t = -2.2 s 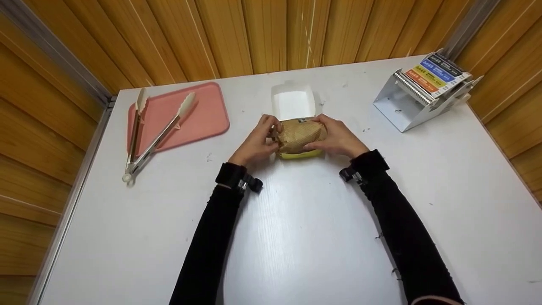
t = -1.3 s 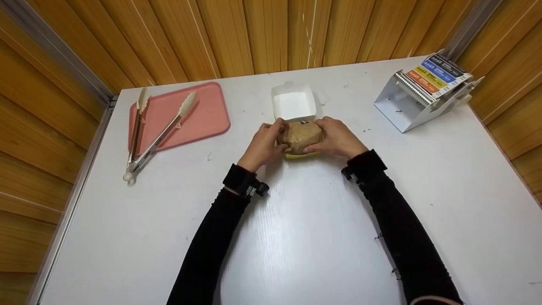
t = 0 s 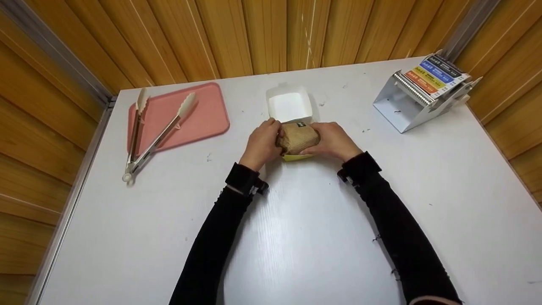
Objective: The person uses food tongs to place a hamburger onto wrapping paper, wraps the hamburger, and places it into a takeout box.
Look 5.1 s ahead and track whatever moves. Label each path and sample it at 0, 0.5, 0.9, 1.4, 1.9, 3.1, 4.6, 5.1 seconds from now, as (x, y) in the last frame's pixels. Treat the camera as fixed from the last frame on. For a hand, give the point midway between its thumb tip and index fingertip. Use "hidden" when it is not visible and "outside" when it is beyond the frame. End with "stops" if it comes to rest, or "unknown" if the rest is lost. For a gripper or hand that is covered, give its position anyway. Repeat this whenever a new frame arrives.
left hand: (285, 146) (284, 146) (287, 145) (285, 137) (286, 139) (289, 144) (290, 140) (282, 133)
right hand: (307, 145) (319, 139) (320, 144) (319, 142) (316, 140) (313, 145) (314, 134) (317, 132)

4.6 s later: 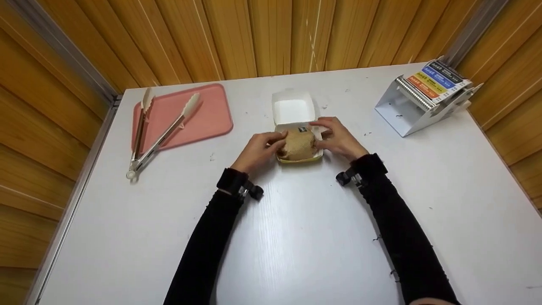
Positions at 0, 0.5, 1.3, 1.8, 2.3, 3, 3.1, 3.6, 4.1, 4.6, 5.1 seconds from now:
yellow and white takeout box: (296, 125) (297, 126) (299, 135) stops
left hand: (292, 141) (284, 134) (283, 130) (290, 132) (285, 137) (280, 136) (279, 135) (279, 138) (289, 146) stops

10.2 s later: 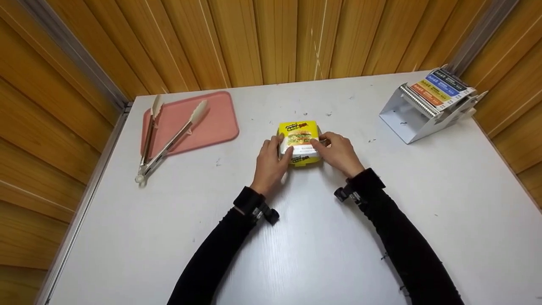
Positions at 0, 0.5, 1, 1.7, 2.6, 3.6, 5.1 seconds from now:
right hand: (320, 143) (322, 138) (316, 136) (314, 150) (312, 146) (304, 138) (304, 136)

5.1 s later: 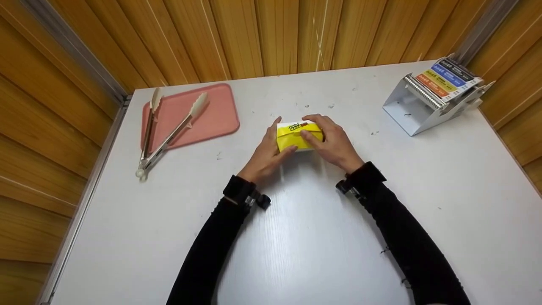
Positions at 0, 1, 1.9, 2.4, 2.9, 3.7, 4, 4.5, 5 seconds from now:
right hand: (306, 128) (307, 127) (306, 129) (306, 129) (306, 129) (311, 138) (311, 136) (316, 137) (314, 133)

